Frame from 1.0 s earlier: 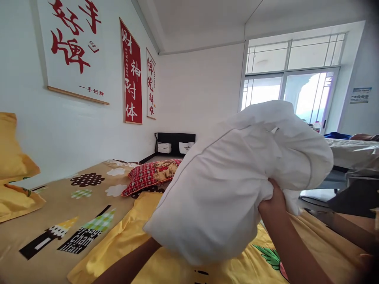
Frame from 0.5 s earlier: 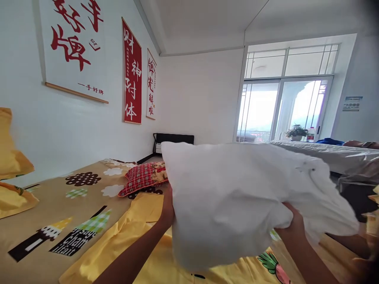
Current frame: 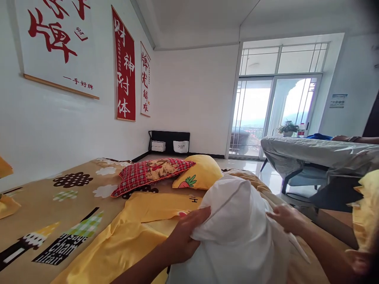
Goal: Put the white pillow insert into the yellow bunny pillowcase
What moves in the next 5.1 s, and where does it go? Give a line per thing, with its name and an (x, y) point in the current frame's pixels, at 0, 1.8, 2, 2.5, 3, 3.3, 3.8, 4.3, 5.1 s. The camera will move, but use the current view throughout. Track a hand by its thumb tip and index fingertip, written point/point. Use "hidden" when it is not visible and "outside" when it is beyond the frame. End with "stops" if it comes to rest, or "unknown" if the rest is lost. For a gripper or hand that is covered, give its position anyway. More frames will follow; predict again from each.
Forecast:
white pillow insert: (234, 233) (248, 223) (252, 218) (248, 226) (244, 224) stops
yellow bunny pillowcase: (145, 241) (145, 241) (145, 241) (176, 271) (170, 270) (173, 272) (177, 279) outside outside
left hand: (200, 237)/(212, 211) (194, 221)/(193, 235) (187, 249)/(188, 248) (170, 240)/(173, 243) (163, 226)/(171, 216) (165, 208)/(169, 196) (168, 211)/(169, 205) (180, 259)/(168, 255) (189, 222)/(179, 230)

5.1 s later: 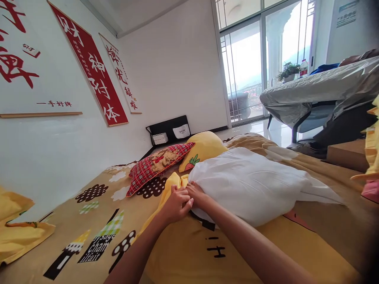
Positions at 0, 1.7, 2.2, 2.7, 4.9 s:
white pillow insert: (246, 186) hidden (249, 196) (253, 200) hidden
yellow bunny pillowcase: (204, 248) (196, 241) (193, 251) (173, 229) (176, 227)
left hand: (192, 199)/(185, 208) (213, 209)/(206, 216) (220, 242)/(211, 242) (213, 236)/(210, 236) (190, 183)/(189, 185)

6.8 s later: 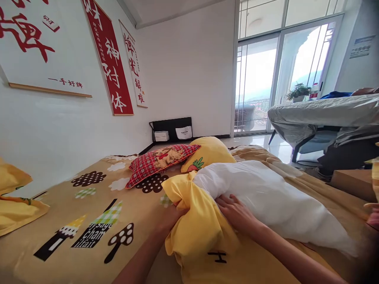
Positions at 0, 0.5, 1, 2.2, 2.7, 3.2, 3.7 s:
white pillow insert: (261, 201) (237, 204) (233, 191) (219, 204) (220, 202) (230, 219) (228, 229)
yellow bunny pillowcase: (201, 233) (201, 239) (201, 248) (174, 246) (171, 235) (165, 245) (151, 225)
right hand: (222, 210)/(211, 205) (216, 230)/(208, 228) (215, 204)/(214, 208) (213, 214)/(209, 216) (196, 214)/(195, 214) (220, 247)/(208, 241) (203, 196)/(197, 184)

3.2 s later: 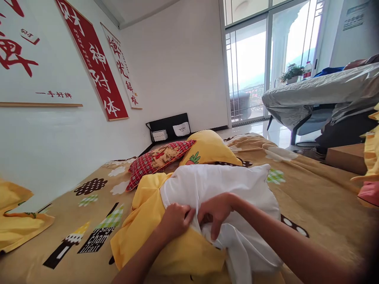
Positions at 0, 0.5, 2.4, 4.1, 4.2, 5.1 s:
white pillow insert: (222, 209) (224, 219) (223, 220) (185, 208) (187, 209) (192, 232)
yellow bunny pillowcase: (163, 241) (146, 224) (144, 214) (210, 174) (208, 174) (198, 176)
left hand: (193, 214)/(189, 223) (198, 236)/(197, 245) (173, 175)/(173, 179) unknown
right hand: (213, 236)/(202, 233) (197, 190)/(192, 179) (202, 180)/(194, 167) (180, 206)/(170, 187) (185, 210)/(171, 189) (192, 200)/(191, 205)

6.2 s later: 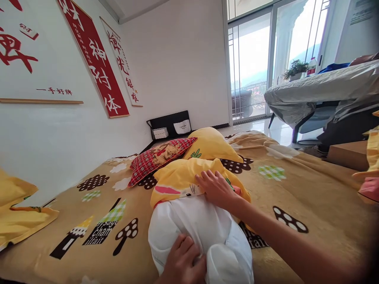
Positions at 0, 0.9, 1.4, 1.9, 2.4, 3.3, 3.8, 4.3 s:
white pillow insert: (198, 235) (196, 215) (200, 222) (205, 234) (201, 223) (194, 198) (191, 195) (185, 190)
yellow bunny pillowcase: (192, 177) (192, 172) (193, 173) (194, 176) (193, 176) (186, 167) (188, 164) (190, 160)
left hand: (199, 257)/(201, 263) (192, 186)/(196, 183) unknown
right hand: (206, 187)/(198, 181) (215, 178)/(212, 177) (212, 191)/(207, 193) (213, 193)/(210, 196) (211, 194)/(207, 197) (214, 177)/(206, 173) (213, 173)/(208, 178) (218, 169)/(207, 167)

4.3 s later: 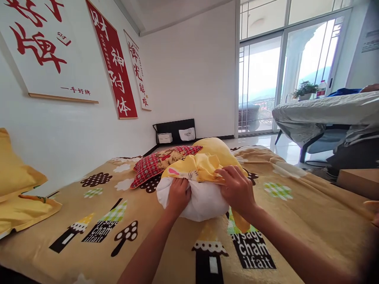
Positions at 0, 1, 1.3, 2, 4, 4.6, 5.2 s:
white pillow insert: (190, 198) (179, 184) (185, 194) (199, 207) (220, 215) (205, 202) (204, 197)
yellow bunny pillowcase: (198, 168) (187, 154) (172, 173) (165, 186) (185, 185) (184, 178) (188, 173)
right hand: (226, 181)/(214, 177) (215, 192)/(206, 180) (226, 198)/(223, 201) (220, 188)/(220, 170) unknown

